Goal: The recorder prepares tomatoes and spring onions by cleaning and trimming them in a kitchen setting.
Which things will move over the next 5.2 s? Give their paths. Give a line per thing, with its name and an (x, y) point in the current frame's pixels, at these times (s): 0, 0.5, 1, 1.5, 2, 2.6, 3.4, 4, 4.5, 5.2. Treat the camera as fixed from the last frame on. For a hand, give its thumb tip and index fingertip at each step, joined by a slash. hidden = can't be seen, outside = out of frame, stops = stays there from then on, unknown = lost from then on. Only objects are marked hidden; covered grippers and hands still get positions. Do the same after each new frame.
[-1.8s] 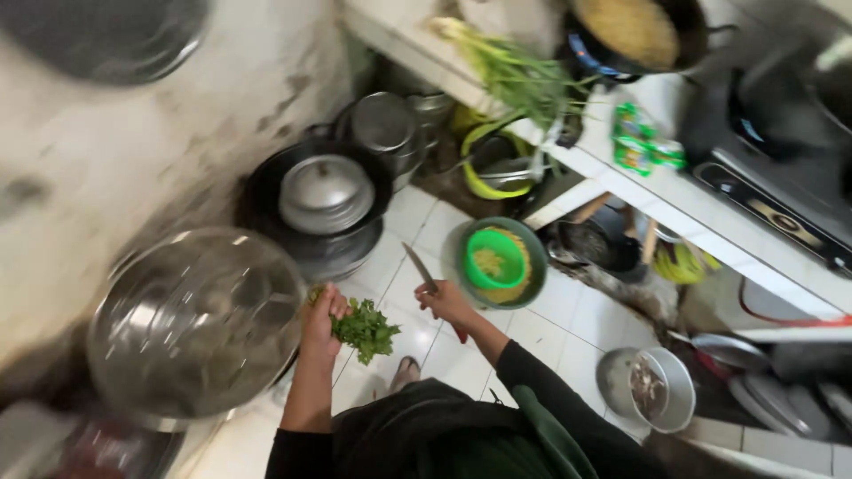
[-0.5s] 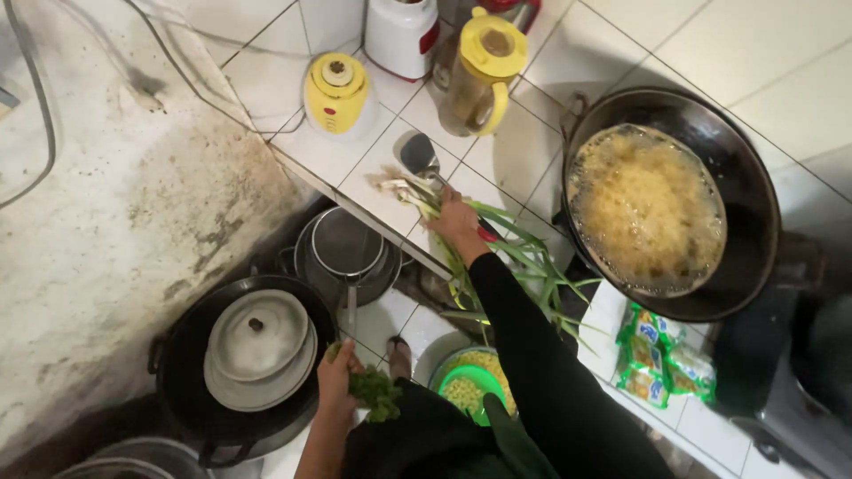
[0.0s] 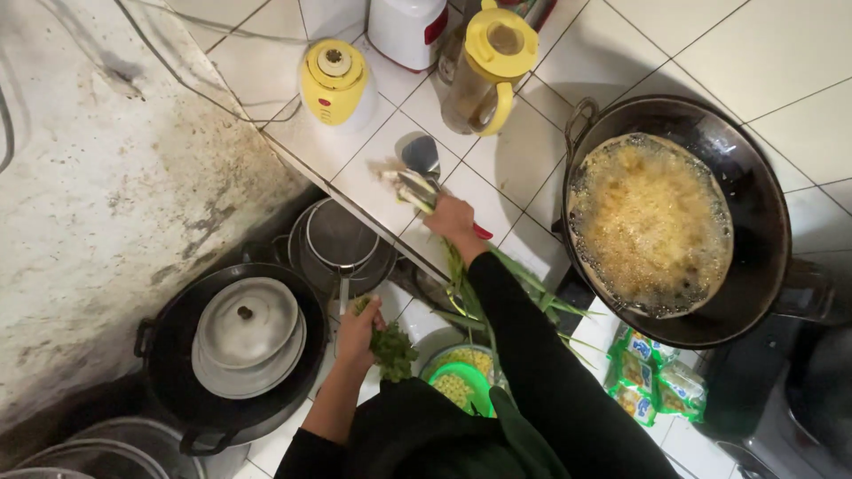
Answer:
red-handled knife: (453, 213) (436, 204) hidden hidden hidden hidden hidden outside outside outside
bunch of leafy herbs: (389, 346) (413, 297) hidden hidden hidden hidden hidden hidden hidden outside
bunch of spring onions: (479, 259) (452, 267) (374, 355) outside outside outside outside outside outside outside
left hand: (376, 295)/(376, 305) (402, 248)/(407, 251) (352, 320)/(360, 305) outside outside outside outside outside outside outside
right hand: (428, 218)/(440, 204) (431, 242)/(425, 231) (352, 309)/(360, 294) outside outside outside outside outside outside outside

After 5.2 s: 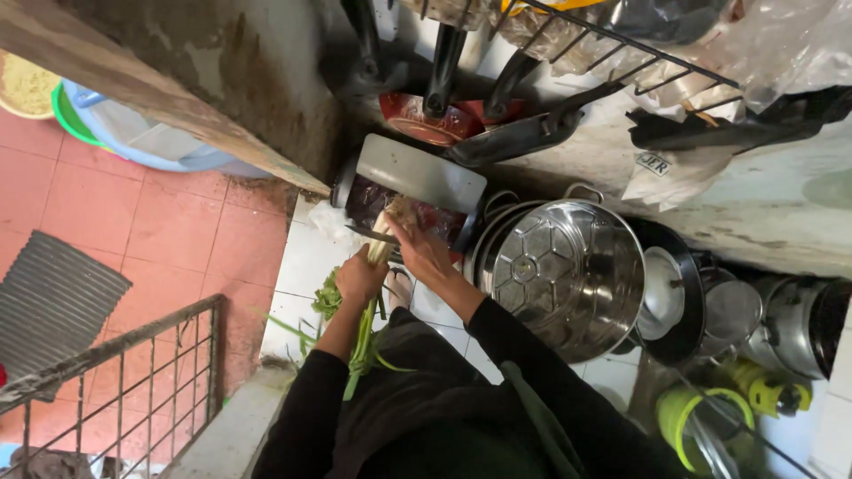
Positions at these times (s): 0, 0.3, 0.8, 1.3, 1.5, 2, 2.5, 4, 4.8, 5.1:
red-handled knife: (389, 239) (385, 238) (400, 221) (381, 225) (386, 226) (409, 219) (383, 226) (30, 238) outside outside
bunch of leafy herbs: (329, 295) (320, 286) (323, 292) (308, 288) (314, 276) (317, 294) hidden hidden outside outside
bunch of spring onions: (362, 303) (354, 301) (356, 303) (347, 294) (332, 292) (351, 304) (353, 303) outside outside outside
left hand: (385, 263)/(371, 247) (380, 266)/(370, 244) (375, 267)/(366, 248) (369, 262)/(359, 243) (371, 263)/(368, 241) (370, 271)/(360, 247) (372, 267)/(375, 261) outside outside outside
right hand: (407, 241)/(388, 216) (407, 235)/(378, 212) (395, 228)/(393, 218) (392, 237)/(372, 210) (404, 235)/(379, 217) (395, 238)/(404, 223) (389, 238)/(383, 221) (26, 272)/(26, 244) outside outside

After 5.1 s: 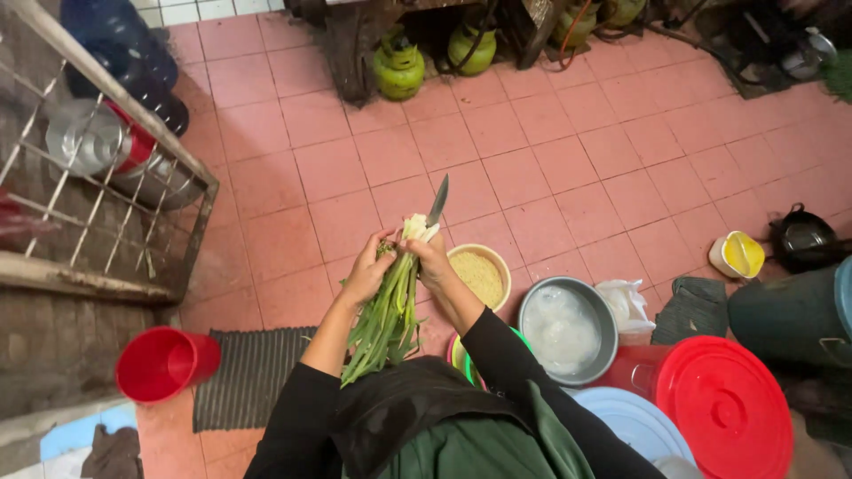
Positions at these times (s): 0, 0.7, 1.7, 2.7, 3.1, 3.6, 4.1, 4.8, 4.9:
red-handled knife: (435, 213) (515, 20) outside outside outside outside outside outside outside
bunch of leafy herbs: (386, 249) (429, 83) (639, 15) (827, 24) outside outside outside outside outside
bunch of spring onions: (391, 295) (460, 89) outside outside outside outside outside outside outside
left hand: (394, 252)/(393, 230) (438, 16)/(437, 21) outside outside outside outside outside outside outside
right hand: (404, 240)/(406, 216) (480, 51)/(485, 32) outside outside outside outside outside outside outside

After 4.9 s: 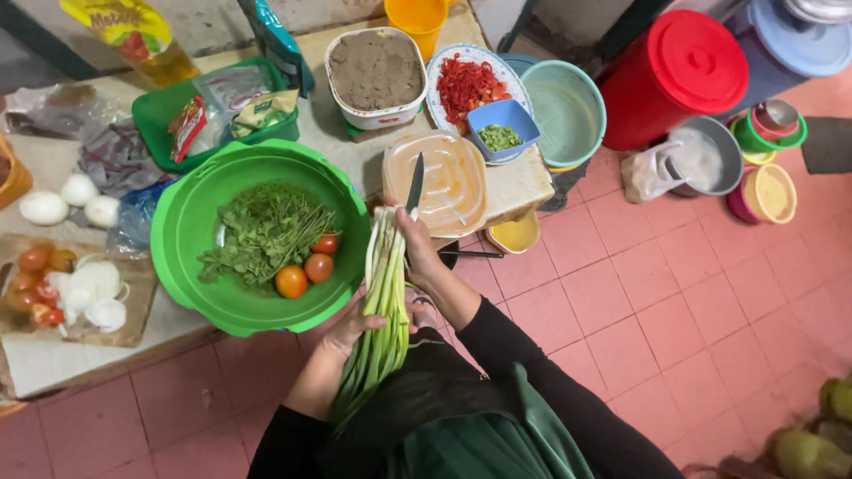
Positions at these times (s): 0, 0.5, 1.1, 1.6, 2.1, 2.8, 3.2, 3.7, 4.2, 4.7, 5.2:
red-handled knife: (414, 193) (438, 167) (443, 183) stops
bunch of spring onions: (379, 309) (365, 312) (419, 307) (457, 317) (424, 325) (207, 389) (287, 348) (409, 330) (508, 352) (544, 374) (529, 363)
thin spring onion: hidden hidden hidden (516, 293) (567, 314) (480, 212) (397, 224) (303, 237) stops
left hand: (383, 321)/(403, 287) (378, 325)/(396, 295) (428, 313)/(439, 286) (472, 322)/(479, 293) (436, 326)/(434, 277) (224, 401)/(201, 348) (309, 353)/(304, 324) (424, 325)/(433, 307) (531, 350)/(535, 333) (566, 385)/(565, 372) (543, 374)/(552, 356)
right hand: (397, 212)/(382, 199) (431, 183)/(447, 165) (450, 275)/(445, 273) (540, 306)/(539, 298) (614, 322)/(609, 315) (419, 213)/(417, 188) (281, 270)/(283, 252) (439, 314)/(457, 273) (543, 341)/(545, 331) (655, 358)/(651, 361) (686, 362)/(691, 361)

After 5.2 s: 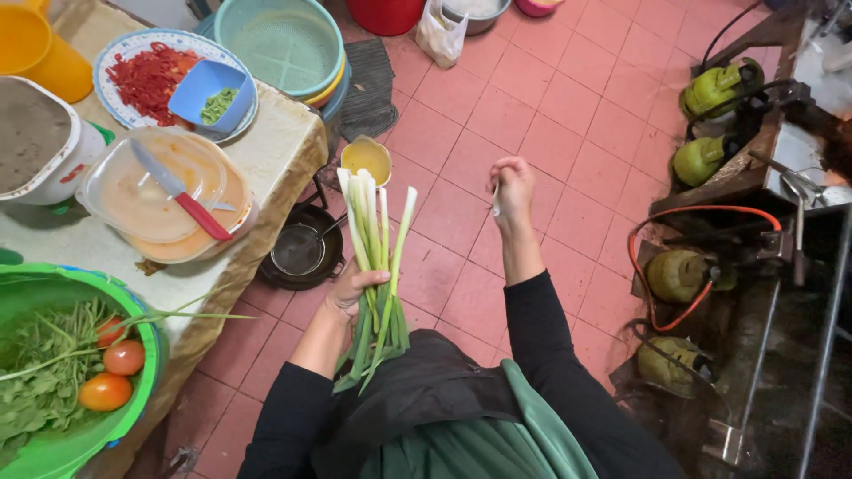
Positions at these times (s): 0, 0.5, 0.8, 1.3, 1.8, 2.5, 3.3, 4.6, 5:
bunch of spring onions: (373, 275) (373, 269) (364, 271) (356, 274) (248, 356) outside (286, 309) (339, 289) (326, 297)
thick spring onion: hidden hidden hidden hidden (258, 292) (150, 295) (119, 330) stops
left hand: (387, 275)/(391, 253) (390, 269)/(392, 242) (375, 270)/(382, 251) (364, 273)/(367, 252) (249, 340)/(246, 326) outside (295, 310)/(309, 296) (356, 288)/(358, 272) (334, 297)/(345, 279)
right hand: (498, 170)/(499, 168) (394, 230)/(398, 235) (427, 191)/(424, 208) (410, 201)/(419, 210) (236, 297)/(247, 305) (32, 320)/(52, 300) (285, 255)/(283, 256) (365, 224)/(366, 228) (372, 198)/(372, 208)

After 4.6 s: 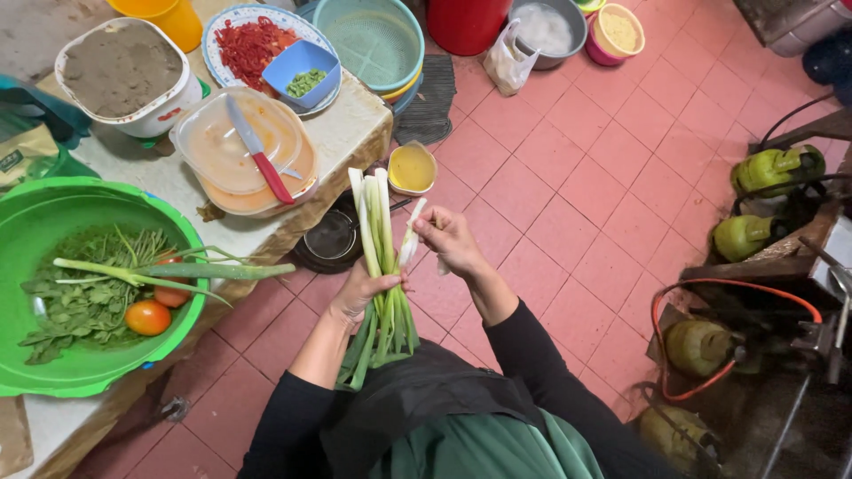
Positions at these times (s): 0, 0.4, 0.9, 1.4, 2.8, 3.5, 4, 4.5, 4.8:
bunch of spring onions: (379, 277) (365, 281) (350, 290) (210, 393) (333, 328) (428, 313) (434, 312) (429, 311) (418, 310)
slender spring onion: hidden hidden hidden (275, 278) (159, 303) stops
left hand: (396, 279)/(399, 265) (373, 283)/(385, 269) (363, 293)/(368, 284) (223, 371)/(220, 365) (360, 317)/(347, 294) (440, 300)/(450, 291) (450, 302)/(451, 285) (455, 311)/(449, 288) (442, 308)/(433, 290)
right hand: (416, 222)/(416, 226) (429, 199)/(426, 209) (404, 226)/(409, 229) (236, 240)/(246, 252) (357, 279)/(364, 286) (455, 294)/(453, 301) (465, 280)/(469, 291) (456, 288)/(453, 282) (468, 291)/(461, 290)

